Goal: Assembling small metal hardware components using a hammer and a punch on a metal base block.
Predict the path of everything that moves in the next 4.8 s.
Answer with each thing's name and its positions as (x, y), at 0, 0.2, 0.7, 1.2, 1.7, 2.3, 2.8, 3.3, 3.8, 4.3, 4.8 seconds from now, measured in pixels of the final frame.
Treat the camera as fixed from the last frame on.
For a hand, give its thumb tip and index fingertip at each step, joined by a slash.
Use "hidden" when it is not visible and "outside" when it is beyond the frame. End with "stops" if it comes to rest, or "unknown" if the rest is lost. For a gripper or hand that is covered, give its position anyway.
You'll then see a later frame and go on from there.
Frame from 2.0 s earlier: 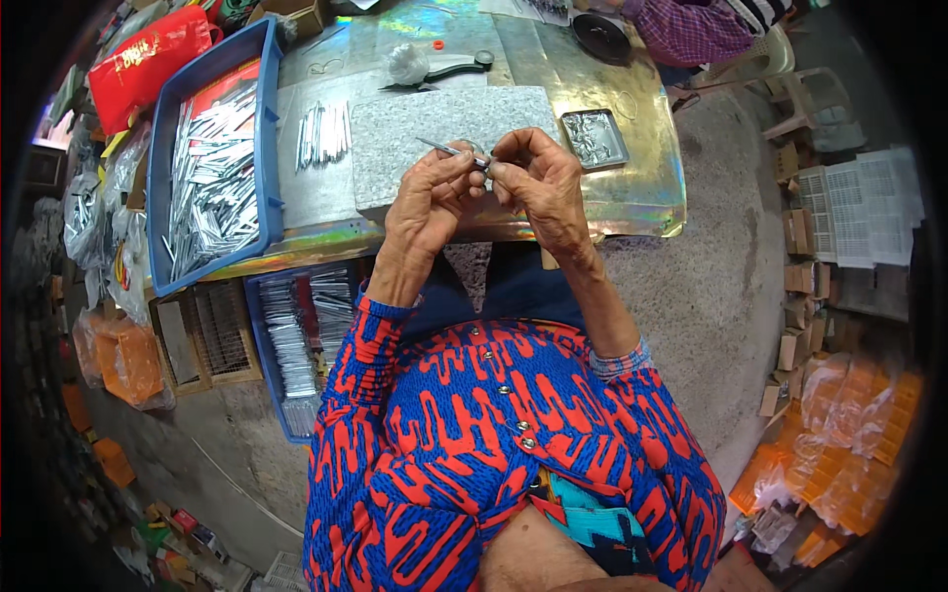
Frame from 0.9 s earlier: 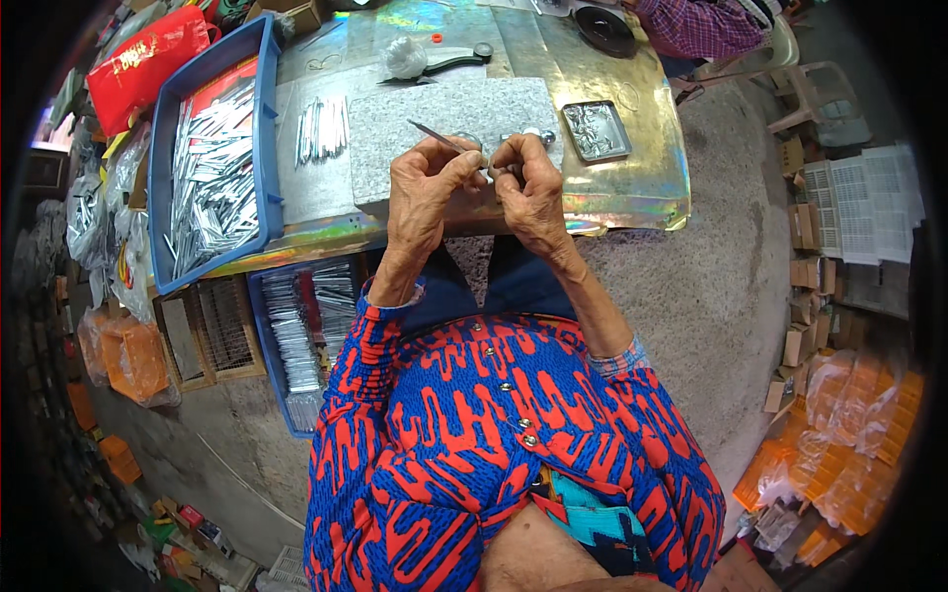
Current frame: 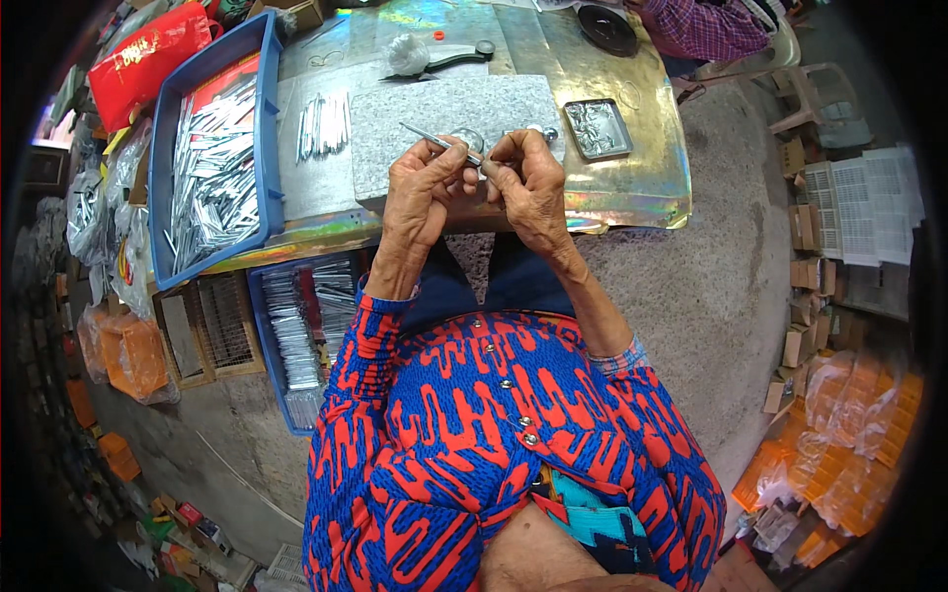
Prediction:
wooden-handled ball-peen hammer: (550, 136) (550, 136) (550, 136) (550, 136) (550, 136) (550, 136) (550, 136) (550, 136) (550, 136) (537, 166) (513, 137)
slim metal tweezers: (441, 144) (436, 141) (433, 149) (424, 137) (428, 112) (436, 106) (463, 115) (464, 122) (470, 137) (473, 139) (477, 144)
left hand: (455, 146)/(460, 145) (463, 150)/(460, 147) (459, 153)/(453, 150) (457, 146)/(453, 143) (445, 120)/(445, 121) (451, 114)/(452, 117) (463, 125)/(462, 125) (462, 133)/(464, 128) stops
right hand: (493, 167)/(497, 158) (497, 169)/(498, 162) (496, 169)/(495, 160) (483, 157)/(487, 155) (495, 156)/(490, 139) (519, 157)/(520, 144) (509, 135)/(507, 124) (464, 97)/(464, 121) (478, 165)/(488, 152) (552, 196)/(543, 204) (555, 175)/(561, 165)

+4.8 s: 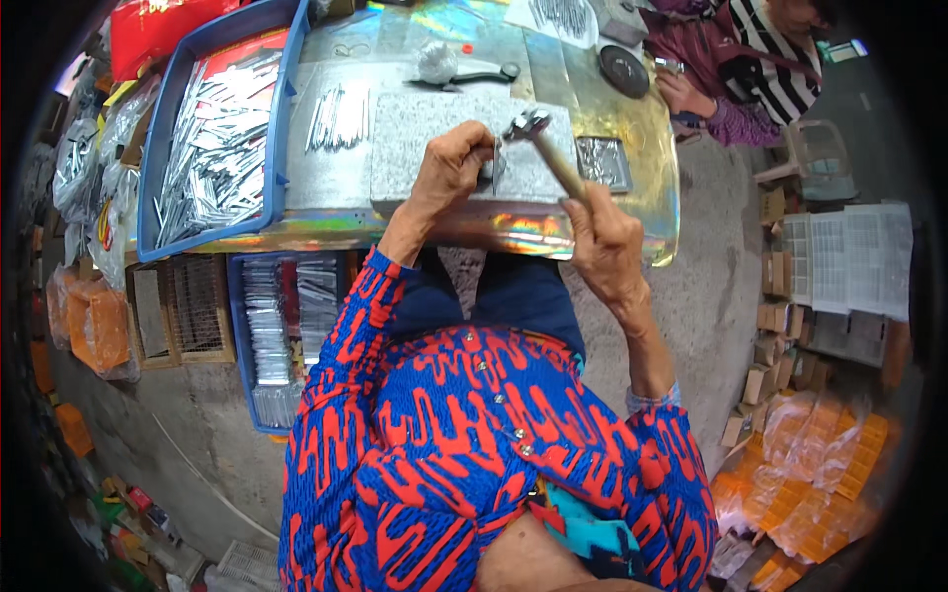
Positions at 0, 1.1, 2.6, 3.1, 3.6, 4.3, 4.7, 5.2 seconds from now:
wooden-handled ball-peen hammer: (555, 163) (556, 200) stops
slim metal tweezers: (496, 160) (483, 120) (329, 109) hidden hidden hidden hidden hidden
left hand: (487, 146)/(488, 146) (483, 135)/(481, 144) (325, 116)/(323, 118) (281, 104)/(284, 102) (252, 132)/(252, 122) (260, 145)/(259, 151) (249, 161)/(246, 163) (244, 165)/(241, 174)
right hand: (572, 201)/(578, 193) (541, 163)/(540, 149) (551, 167)/(531, 159) (580, 170)/(564, 162) (589, 177)/(576, 170) (619, 191)/(606, 184) (630, 184)/(619, 180) (621, 175)/(618, 171)

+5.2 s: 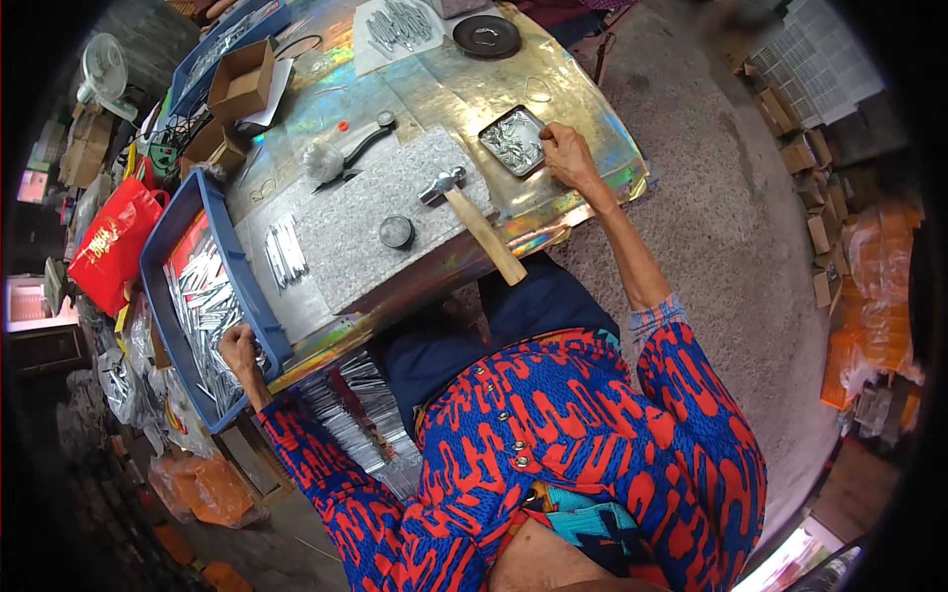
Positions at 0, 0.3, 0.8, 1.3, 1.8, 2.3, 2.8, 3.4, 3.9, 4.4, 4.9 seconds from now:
slim metal tweezers: hidden (235, 332) (242, 305) (352, 250) (388, 213) (390, 216) (389, 227) (349, 227) (350, 211) (356, 207) (386, 208)
left hand: (247, 325)/(250, 332) (220, 327)/(223, 324) (244, 308)/(245, 302) (365, 254)/(361, 246) (399, 214)/(401, 207) (391, 214)/(400, 207) (393, 218)/(399, 215) (375, 218)/(370, 217) (369, 211)/(368, 214) (374, 210)/(373, 214) (393, 216)/(382, 222)
right hand: (546, 139)/(544, 136) (540, 138)/(541, 136) (536, 138)/(541, 135) (538, 129)/(540, 134) (492, 147)/(487, 150) (422, 206)/(426, 207) (425, 208)/(430, 207) (413, 224)/(405, 220) (433, 224)/(422, 212) (440, 223)/(430, 213) (395, 200)/(386, 197)

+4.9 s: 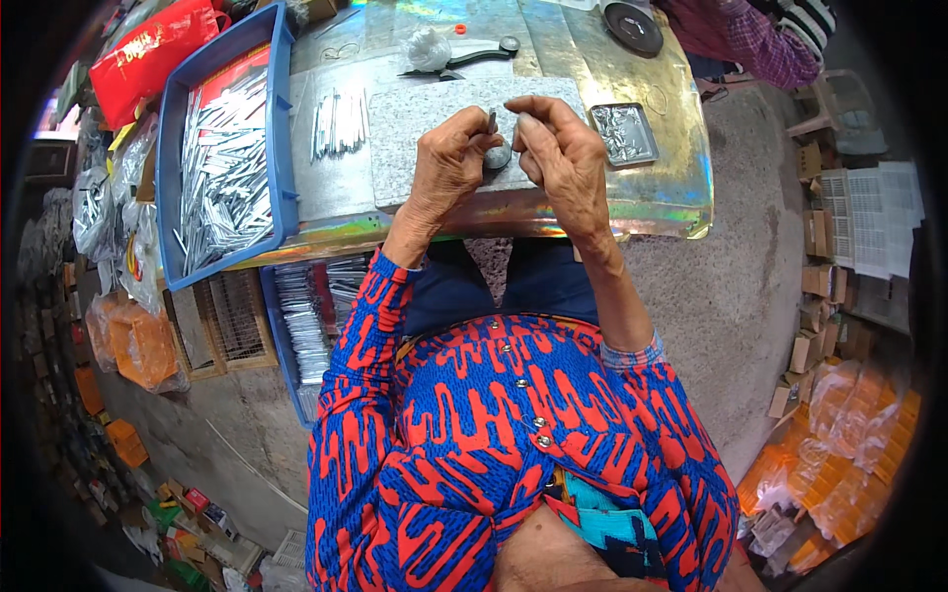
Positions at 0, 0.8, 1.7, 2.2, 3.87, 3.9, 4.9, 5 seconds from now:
wooden-handled ball-peen hammer: (576, 252) (576, 252) (567, 153) (572, 144) hidden hidden (572, 193) (572, 193)
slim metal tweezers: (492, 126) (499, 150) (502, 151) (503, 152) (508, 139) (511, 140) (333, 120) (326, 122)
left hand: (494, 137)/(481, 137) (489, 139)/(484, 140) (492, 137)/(488, 138) (496, 137)/(486, 137) (513, 154)/(516, 159) (515, 157)/(519, 163) (319, 130)/(319, 127) (320, 129)/(320, 126)
right hand: (526, 123)/(512, 115) (500, 185)/(511, 158) (579, 193)/(573, 189) (590, 182)/(597, 170) (539, 104)/(511, 119) (539, 103)/(512, 121) (559, 151)/(546, 147) (558, 156)/(545, 152)

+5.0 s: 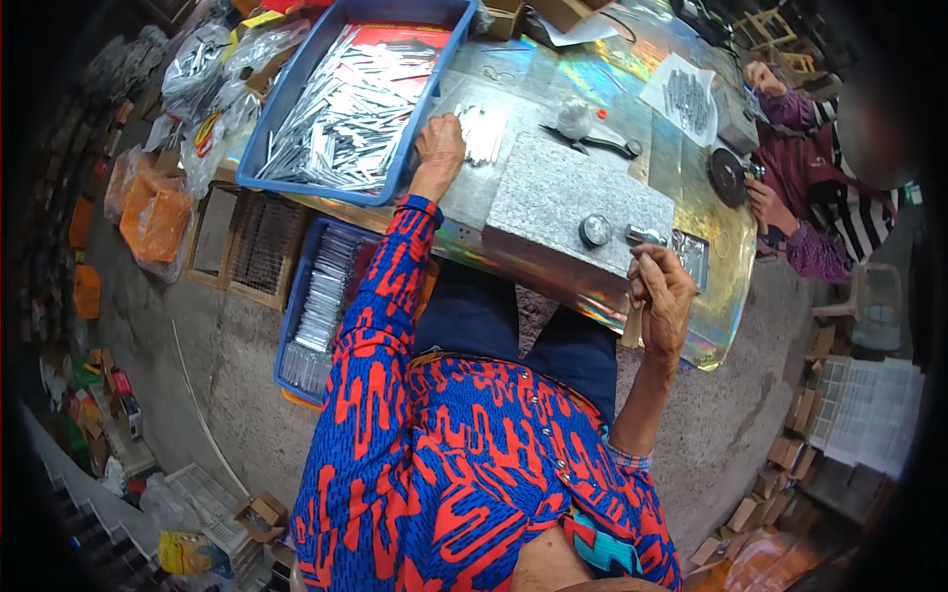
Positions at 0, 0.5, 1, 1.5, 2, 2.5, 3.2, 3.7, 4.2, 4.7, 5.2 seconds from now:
slim metal tweezers: hidden hidden hidden hidden (419, 139) (540, 195) (603, 205) (603, 222) (599, 224) (586, 218) (583, 194)
left hand: (451, 131)/(452, 128) (392, 127)/(397, 123) (377, 143)/(379, 135) (367, 123)/(362, 119) (430, 144)/(426, 135) (555, 206)/(545, 198) (614, 210)/(609, 209) (598, 216)/(603, 222) (609, 228)/(605, 225) (610, 232)/(605, 221) (591, 203)/(594, 201)
right hand: (648, 259)/(638, 251) (674, 263)/(667, 259) (680, 279)/(675, 274) (692, 278)/(690, 273) (693, 272)/(695, 272) (692, 272)/(694, 273) (665, 244)/(658, 244) (637, 242)/(633, 240) (638, 246)/(638, 250) (626, 246)/(624, 252) (601, 249)/(599, 230)

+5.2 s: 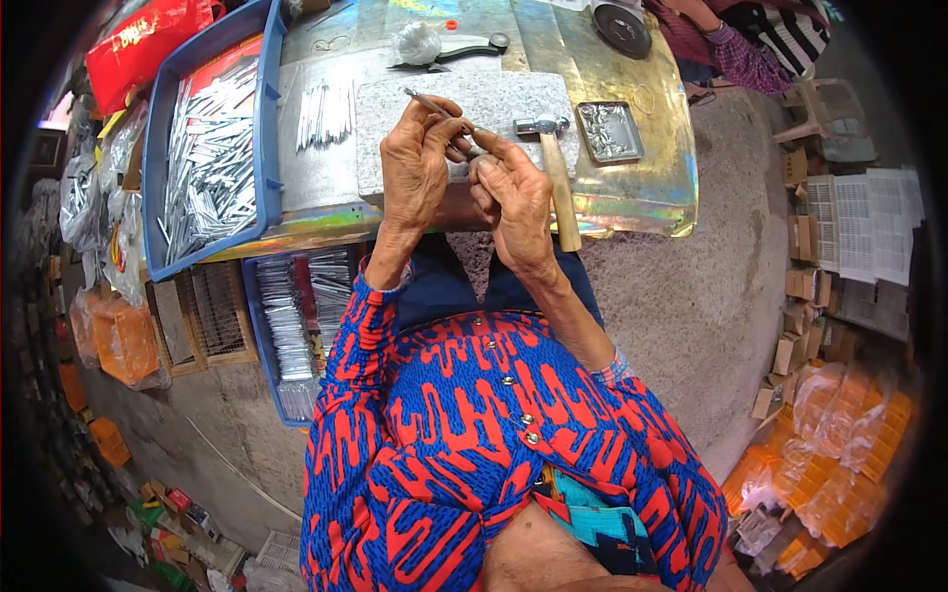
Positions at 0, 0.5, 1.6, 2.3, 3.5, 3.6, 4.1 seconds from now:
wooden-handled ball-peen hammer: (557, 175) (557, 175) (557, 175) (557, 170) (565, 164) (563, 169) (569, 242)
slim metal tweezers: (441, 114) (453, 107) (484, 119) (487, 144) (470, 121) (464, 116) (481, 103)
left hand: (454, 118)/(458, 115) (462, 114)/(467, 112) (479, 129)/(483, 125) (479, 127)/(484, 126) (473, 120)/(475, 118) (468, 114)/(470, 113) (468, 123)/(473, 133)
right hand: (486, 161)/(479, 142) (551, 164)/(545, 149) (491, 99)/(482, 119) (563, 191)/(570, 193) (574, 182)/(565, 205) (574, 187)/(568, 208) (533, 125)/(526, 112)

